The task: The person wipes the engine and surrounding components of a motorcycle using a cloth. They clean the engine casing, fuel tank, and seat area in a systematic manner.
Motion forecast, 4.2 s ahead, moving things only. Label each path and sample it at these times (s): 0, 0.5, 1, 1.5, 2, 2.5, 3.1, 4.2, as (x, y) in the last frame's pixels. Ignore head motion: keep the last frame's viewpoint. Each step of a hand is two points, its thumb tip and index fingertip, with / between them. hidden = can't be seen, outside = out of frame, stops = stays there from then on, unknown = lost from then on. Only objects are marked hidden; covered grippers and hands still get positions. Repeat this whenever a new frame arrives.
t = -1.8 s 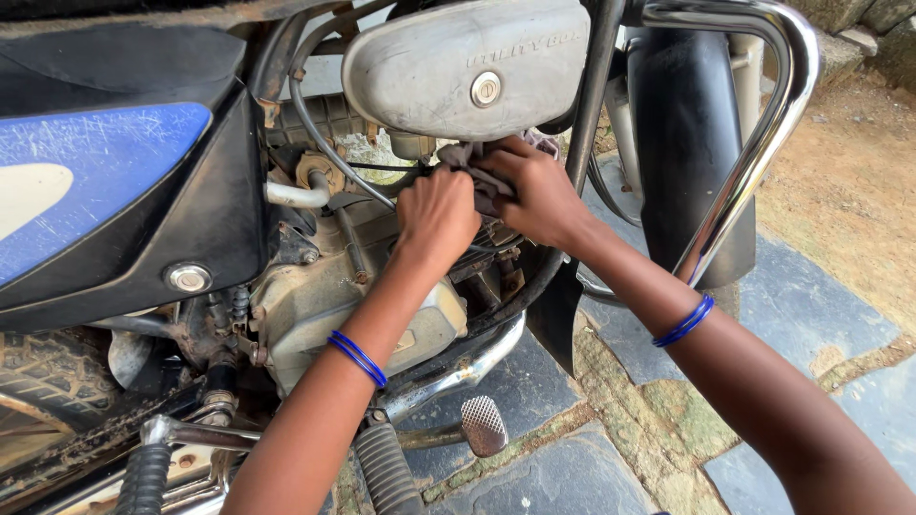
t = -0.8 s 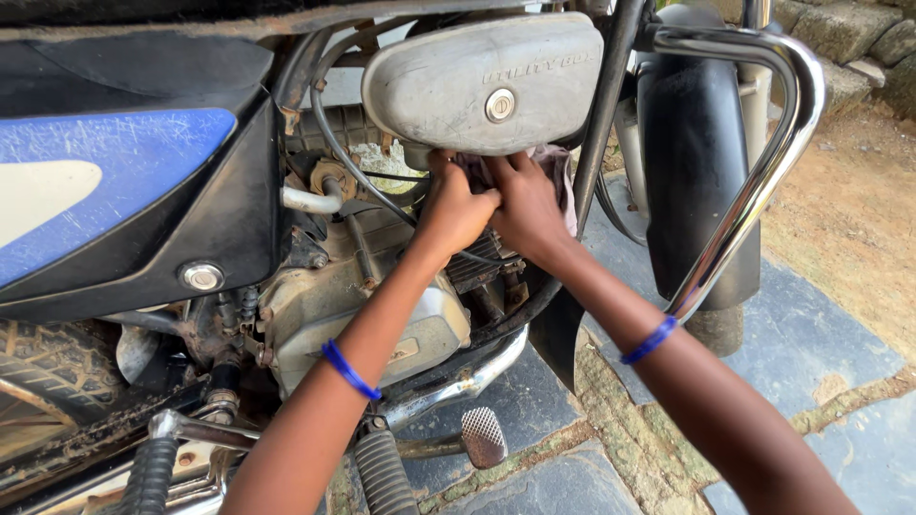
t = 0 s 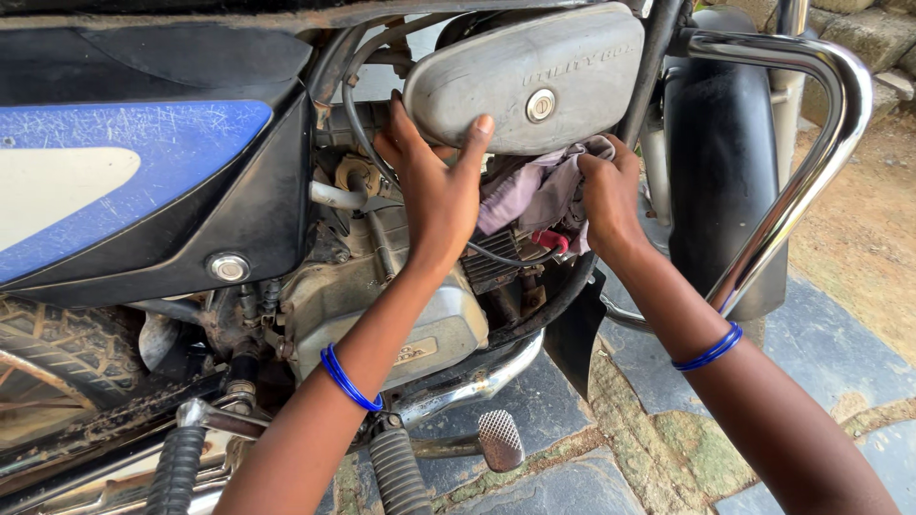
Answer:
pale purple cloth: (541, 193) (518, 209) (608, 29) (486, 45) (429, 66) (478, 196) (437, 173) (460, 174)
grey utility box: (524, 82) (505, 84) (506, 87) (498, 85) (506, 84) (505, 81) (503, 85) (510, 86)
left hand: (487, 121)/(391, 95) (481, 102)/(370, 49) (481, 99)/(385, 49) (466, 122)/(396, 80) (448, 137)/(403, 60) (438, 84)/(391, 18) (438, 90)/(389, 22) (440, 184)/(437, 188)
right hand: (582, 161)/(572, 141) (549, 196)/(545, 158) (596, 56)/outside (519, 53)/(518, 14) (460, 85)/(461, 34) (456, 217)/(445, 194) (468, 208)/(442, 184) (489, 223)/(465, 185)

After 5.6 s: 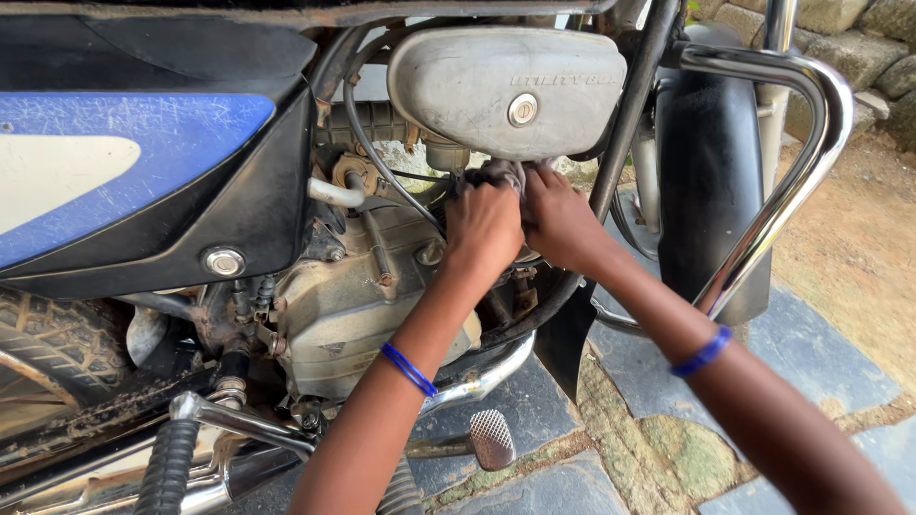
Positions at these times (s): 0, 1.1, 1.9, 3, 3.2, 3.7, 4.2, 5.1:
pale purple cloth: (504, 179) (527, 174) (501, 180) (461, 166) (498, 178) (519, 174) (532, 192) (531, 180)
left hand: (505, 219)/(501, 203) (526, 216)/(511, 198) (467, 211)/(468, 200) (446, 202)/(457, 206) (438, 205)/(447, 210) (483, 202)/(493, 175) (491, 210)/(491, 174) (484, 209)/(483, 190)
right hand: (532, 220)/(526, 165) (525, 181)/(541, 151) (496, 227)/(503, 188) (480, 202)/(475, 175) (471, 220)/(474, 205) (536, 183)/(541, 151) (557, 197)/(547, 169) (505, 212)/(513, 176)

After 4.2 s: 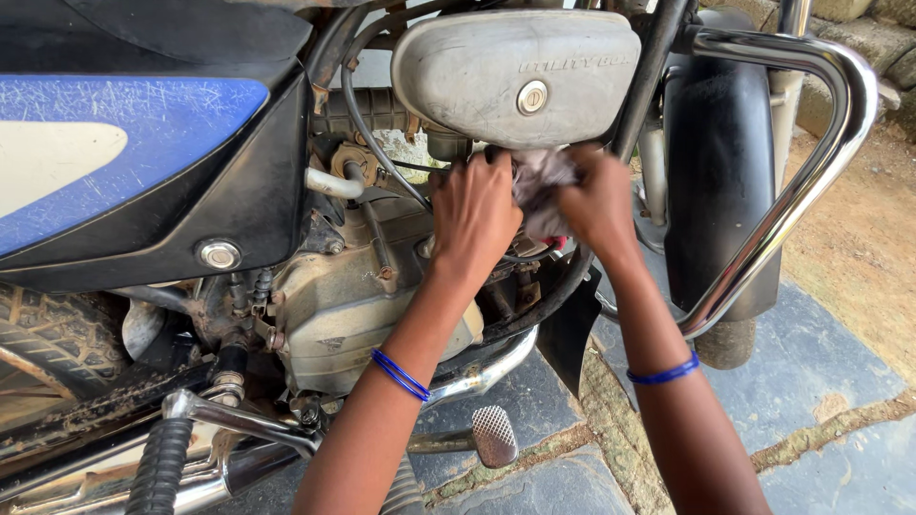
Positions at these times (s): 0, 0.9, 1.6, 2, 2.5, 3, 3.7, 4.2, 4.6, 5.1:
pale purple cloth: (540, 186) (539, 174) (527, 175) (550, 181) (559, 178) (517, 187) (539, 192) (506, 180) (440, 237) (413, 222)
left hand: (497, 204)/(497, 168) (489, 203)/(489, 183) (492, 205)/(493, 175) (498, 211)/(502, 169) (507, 199)/(515, 164) (488, 201)/(495, 177) (493, 203)/(504, 183) (485, 187)/(496, 166) (393, 242)/(384, 237) (379, 235)/(379, 235)
right hand: (565, 191)/(555, 162) (511, 206)/(520, 169) (523, 226)/(535, 181) (563, 187)/(576, 145) (582, 200)/(574, 172) (522, 233)/(521, 206) (555, 211)/(540, 176) (509, 216)/(501, 185) (407, 310)/(403, 257) (392, 256)/(400, 239)

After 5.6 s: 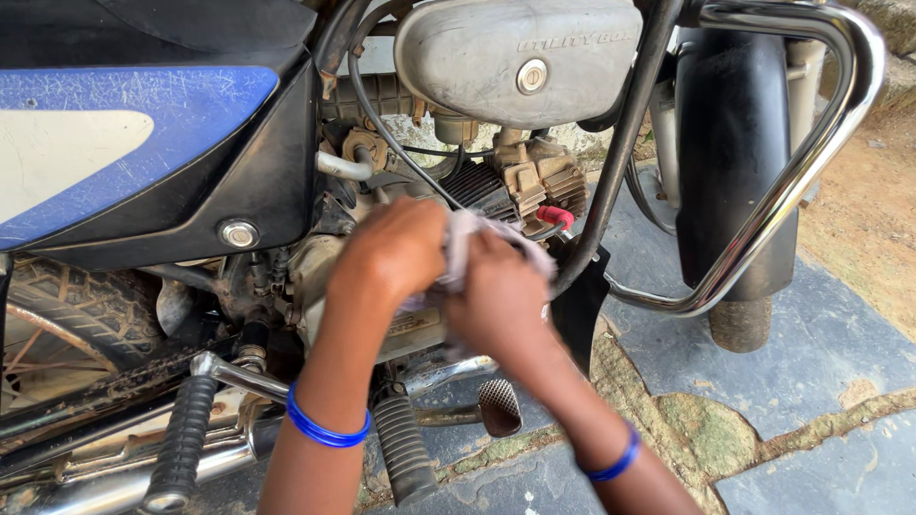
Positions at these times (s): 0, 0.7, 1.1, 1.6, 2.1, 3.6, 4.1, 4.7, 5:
pale purple cloth: (475, 250) (514, 254) (530, 238) (529, 265) (532, 252) (635, 139) (654, 125) (677, 121) (618, 20)
left hand: (428, 253)/(429, 247) (523, 284)/(516, 280) (509, 277)/(505, 276) (504, 279)/(504, 273) (522, 265)/(513, 271) (629, 221)/(614, 162) (634, 213)/(640, 177) (638, 177)/(648, 149) (575, 96)/(595, 46)
right hand: (456, 291)/(472, 252) (482, 290)/(511, 255) (526, 264)/(549, 230) (493, 275)/(511, 252) (490, 280)/(505, 261) (651, 117)/(667, 98) (650, 124)/(643, 114) (661, 112)/(686, 100) (613, 20)/outside

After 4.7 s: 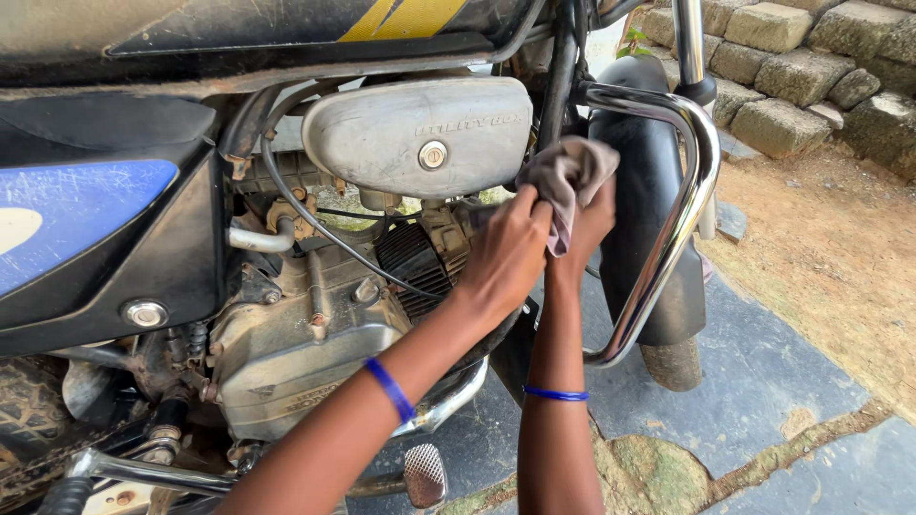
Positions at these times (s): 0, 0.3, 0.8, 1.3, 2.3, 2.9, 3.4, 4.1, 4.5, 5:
pale purple cloth: (570, 182) (493, 102) (321, 97) (347, 116) (339, 117) (380, 130) (245, 138) (240, 168) (271, 222) (334, 269)
left hand: (537, 235)/(542, 209) (455, 173)/(464, 131) (311, 167)/(298, 120) (355, 186)/(344, 134) (338, 190)/(294, 122) (348, 213)/(301, 118) (261, 195)/(213, 139) (258, 217)/(242, 184) (312, 275)/(317, 249) (349, 292)/(362, 263)
right hand: (557, 173)/(580, 160) (496, 98)/(540, 76) (370, 134)/(354, 57) (373, 170)/(376, 98) (356, 191)/(352, 116) (436, 118)/(437, 82) (238, 149)/(231, 113) (231, 166)/(211, 124) (266, 220)/(227, 168) (369, 287)/(319, 230)

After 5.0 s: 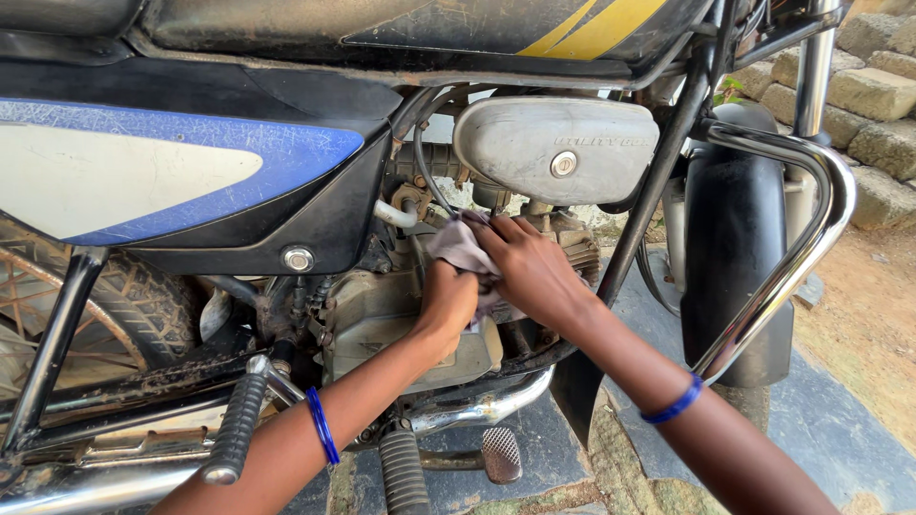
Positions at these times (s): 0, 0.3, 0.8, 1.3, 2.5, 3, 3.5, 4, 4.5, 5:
pale purple cloth: (469, 255) (432, 213) (509, 264) (510, 137) (655, 133) (612, 219) (522, 238) (534, 216) (638, 208) (540, 120)
left hand: (474, 277)/(487, 254) (439, 243)/(448, 222) (515, 279)/(514, 263) (496, 188)/(501, 142) (614, 203)/(625, 182) (575, 247)/(584, 232) (500, 231)/(510, 204) (524, 244)/(536, 202) (596, 240)/(612, 217) (514, 211)/(521, 193)
right hand: (499, 275)/(473, 220) (450, 237)/(425, 169) (542, 269)/(517, 220) (541, 191)/(539, 118) (656, 163)/(666, 139) (592, 221)/(586, 221) (507, 201)/(493, 205) (536, 207)/(516, 207) (629, 203)/(642, 196) (547, 182)/(546, 133)

